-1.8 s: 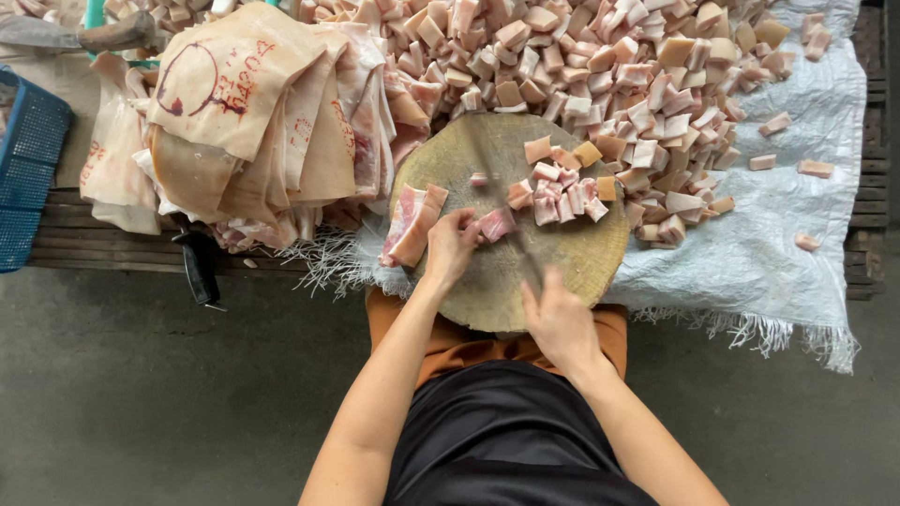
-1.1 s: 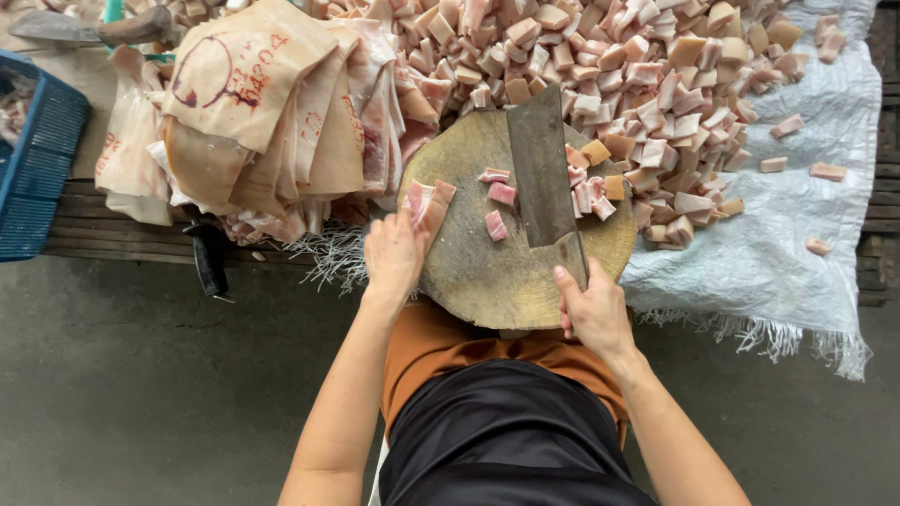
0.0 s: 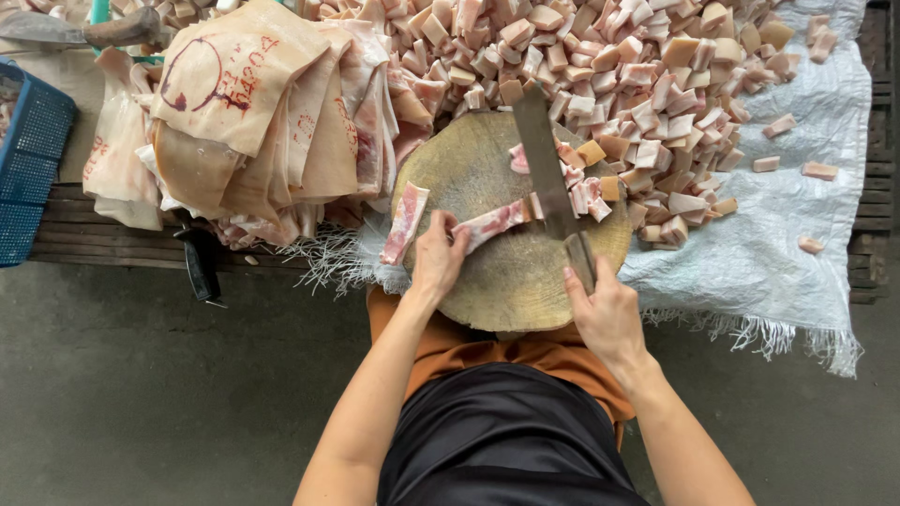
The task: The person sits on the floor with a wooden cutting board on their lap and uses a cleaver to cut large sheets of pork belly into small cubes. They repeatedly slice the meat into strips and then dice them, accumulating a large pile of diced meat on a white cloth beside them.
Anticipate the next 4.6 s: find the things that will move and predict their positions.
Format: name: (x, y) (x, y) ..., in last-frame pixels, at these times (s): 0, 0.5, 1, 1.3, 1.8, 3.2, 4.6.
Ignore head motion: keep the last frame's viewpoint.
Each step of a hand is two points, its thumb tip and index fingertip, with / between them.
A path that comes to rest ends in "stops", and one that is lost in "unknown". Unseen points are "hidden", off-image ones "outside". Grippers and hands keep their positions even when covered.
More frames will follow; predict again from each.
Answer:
steel cleaver: (546, 176) (534, 196) (511, 210) (575, 112) (527, 193) (533, 207) (557, 118)
pork strip with tan skin: (492, 222) (482, 229) (471, 223) (488, 223) (488, 225) hidden hidden
pink marbled pork strip: (405, 224) (405, 224) (405, 224) (405, 224) (405, 224) (429, 207) (485, 225)
left hand: (468, 228)/(455, 221) (459, 229)/(452, 223) (461, 226)/(455, 220) (476, 224)/(470, 216) (479, 224)/(475, 215) (438, 210)/(432, 210) (470, 230)/(466, 231)
right hand: (569, 269)/(583, 266) (558, 273)/(574, 270) (538, 291)/(557, 283) (581, 255)/(596, 248) (554, 283)/(568, 277) (557, 289)/(576, 287) (554, 270)/(570, 255)

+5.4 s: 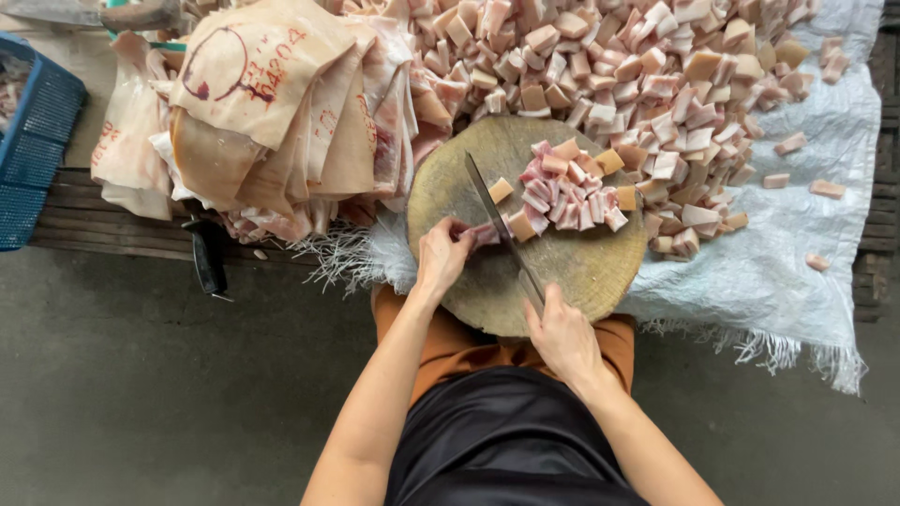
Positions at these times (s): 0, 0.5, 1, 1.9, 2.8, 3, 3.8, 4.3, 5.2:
steel cleaver: (498, 225) (502, 194) (544, 189) (619, 145) (594, 216) (603, 209) (616, 190) (621, 189) (634, 186)
small batch of pork cubes: (570, 188) (570, 188) (601, 183) (648, 3) hidden hidden hidden hidden hidden
square stamped pork sheet: (253, 67) (253, 67) (253, 67) (253, 67) (253, 67) (253, 67) (279, 23) (213, 14) (548, 196)
tan pork skin sheet: (211, 162) (211, 162) (211, 162) (211, 162) (211, 162) (211, 162) (254, 146) (284, 136) (267, 99)
left hand: (471, 226)/(466, 223) (463, 226)/(460, 220) (470, 237)/(467, 230) (539, 96)/(604, 56) (461, 181)/(523, 168) (457, 68)/(507, 28) (254, 61)/(247, 34) outside (319, 184)/(254, 110)
right hand: (527, 292)/(548, 280) (526, 293)/(542, 278) (565, 282)/(576, 273) (589, 232)/(606, 232) (599, 294)/(617, 291) (606, 288)/(624, 283) (620, 269)/(636, 267) (622, 271)/(634, 271) (623, 269)/(632, 273)

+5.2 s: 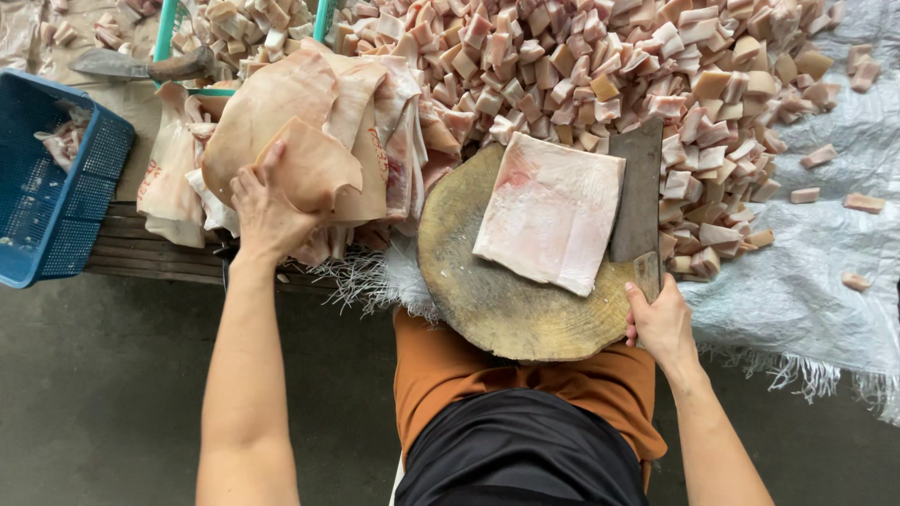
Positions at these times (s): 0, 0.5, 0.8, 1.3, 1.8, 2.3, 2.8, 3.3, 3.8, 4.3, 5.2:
steel cleaver: (637, 200) (642, 198) (644, 200) (556, 189) (595, 117) (541, 226) (552, 191) (570, 220) (550, 253) (593, 221) (531, 227)
square stamped pork sheet: (550, 212) (550, 212) (560, 207) (504, 249) (511, 250) (508, 265) (501, 258) (492, 266) (486, 268) (508, 250) (508, 257)
long pale pork strip: hidden hidden hidden hidden hidden hidden hidden (545, 225) (545, 225) (598, 286) (577, 221)
left hand: (330, 207)/(272, 143) (396, 103)/(377, 94) (536, 183)/(513, 171) (461, 231)/(437, 217) (466, 210)/(454, 193) (516, 214)/(508, 198) (492, 210)/(503, 196) (479, 238)/(485, 217) (468, 247)/(470, 234) (521, 196)/(526, 180) (486, 209)/(478, 189)
right hand: (628, 285)/(640, 289) (624, 283)/(640, 289) (621, 284)/(637, 285) (571, 289)/(585, 275) (596, 262)/(613, 245) (556, 299)/(580, 291) (575, 274)/(593, 266) (603, 341)/(622, 316) (574, 335)/(594, 327) (606, 305)/(623, 296) (553, 295)/(570, 283)

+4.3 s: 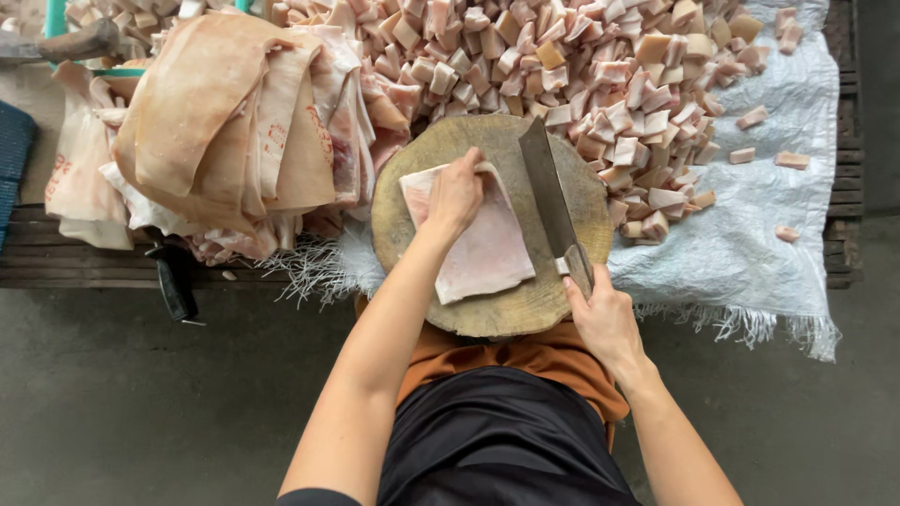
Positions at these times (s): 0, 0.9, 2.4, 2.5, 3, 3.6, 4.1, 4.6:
steel cleaver: (550, 197) (490, 207) (527, 245) (514, 258) (534, 200) (471, 194) (446, 145) (474, 170)
square stamped pork sheet: (468, 232) (469, 239) (459, 252) (456, 256) (463, 230) (458, 222) (462, 233) (462, 238)
long pale pork strip: (561, 261) (544, 191) stops
long pale pork strip: hidden hidden (489, 200) (489, 200) (506, 134) (516, 165) stops
left hand: (476, 175)/(479, 158) (440, 191)/(429, 171) (430, 251)/(445, 229) (426, 253)/(443, 231) (452, 172)/(454, 152) (415, 169)/(409, 144) (434, 187)/(439, 167) (429, 190)/(432, 172)
right hand: (569, 279)/(582, 268) (517, 274)/(532, 260) (546, 305)/(560, 287) (537, 314)/(553, 300) (557, 288)/(571, 280) (499, 263)/(515, 247) (481, 222)/(496, 216) (510, 246)/(524, 249)

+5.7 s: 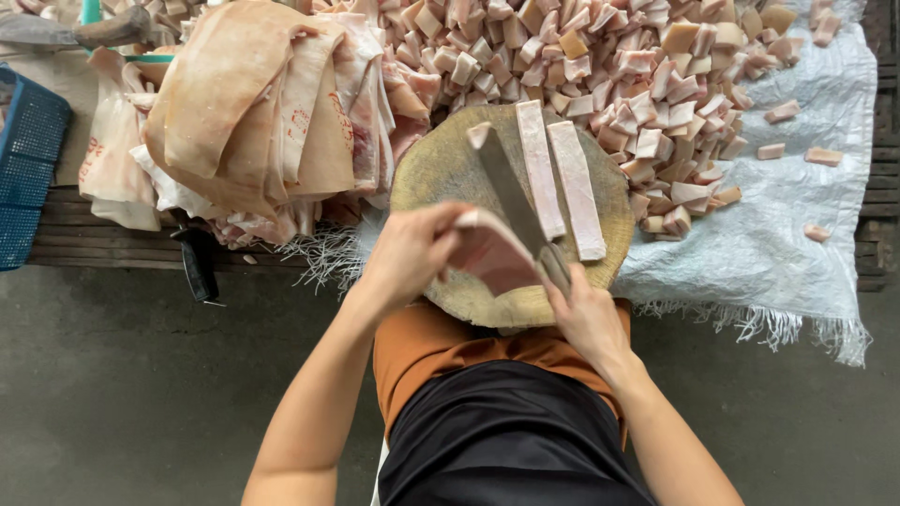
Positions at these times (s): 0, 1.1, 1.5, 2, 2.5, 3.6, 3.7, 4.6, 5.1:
steel cleaver: (513, 200) (485, 183) (450, 98) (510, 234) (504, 219) (544, 223) (521, 231) (591, 222) (591, 221)
square stamped pork sheet: (488, 247) (496, 215) (505, 234) hidden hidden hidden hidden hidden hidden
long pale pork strip: (577, 190) (577, 190) (577, 190) (577, 190) (577, 190) (519, 210) (496, 217) (508, 263) (508, 263)
long pale pork strip: (540, 169) (540, 169) (540, 169) (540, 169) (540, 169) (491, 186) (469, 192) (471, 176) (484, 165)
long pale pork strip: (481, 138) (481, 138) (481, 138) (481, 138) (481, 138) (477, 202) (456, 205) hidden hidden
long stamped pork strip: hidden (503, 188) (503, 188) (503, 188) (503, 188) (442, 208) (421, 210) (449, 206) (465, 195)
long red-marked pork strip: hidden hidden hidden (483, 234) (484, 243) (420, 210) (397, 211) (520, 204) (520, 204)
left hand: (449, 235)/(470, 214) (464, 184)/(457, 163) (476, 188)/(468, 172) (459, 222)/(465, 203) (464, 256)/(476, 234) (427, 212)/(402, 176) (415, 209)/(388, 174) (475, 205)/(441, 169) (488, 206)/(454, 188)
right hand: (549, 282)/(562, 271) (514, 255)/(535, 245) (481, 172)/(497, 166) (545, 323)/(560, 308) (532, 306)/(548, 292) (552, 313)/(566, 313) (533, 322)/(546, 319) (594, 308)/(605, 305) (593, 307)/(605, 306)

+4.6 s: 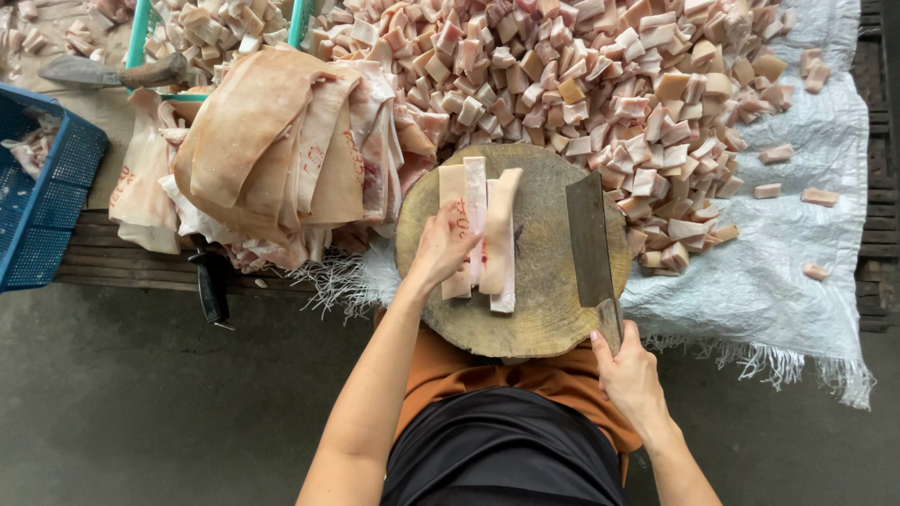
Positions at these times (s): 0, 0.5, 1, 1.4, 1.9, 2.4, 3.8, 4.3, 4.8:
steel cleaver: (591, 249) (590, 248) (591, 249) (591, 247) (589, 246) (595, 249) (629, 250) stops
long pale pork strip: (503, 288) (503, 288) (503, 288) (503, 288) (515, 221) (465, 223) hidden hidden hidden
long pale pork strip: (475, 204) (488, 194) (453, 230) (450, 218) (447, 201) (447, 201) (438, 225) (451, 227) (451, 236)
long stamped pork strip: (454, 232) (471, 222) (435, 223) (448, 224) (445, 239) hidden (450, 219) (463, 252) (462, 250)
long red-marked pork strip: (499, 231) (499, 231) (499, 231) (499, 231) (525, 214) (461, 215) (540, 237) stops
left hand: (478, 231)/(447, 197) (492, 233)/(461, 215) (441, 245)/(420, 222) (444, 233)/(414, 195) (522, 253)/(497, 226) (434, 240)/(429, 225) (444, 236)/(409, 206) (452, 261)/(422, 226) (472, 241)/(484, 210)
right hand: (593, 333)/(606, 331) (592, 332)/(605, 332) (592, 334)/(604, 333) (592, 331)/(606, 331) (592, 329)/(605, 328) (598, 336)/(608, 329) (618, 330)/(630, 340) stops

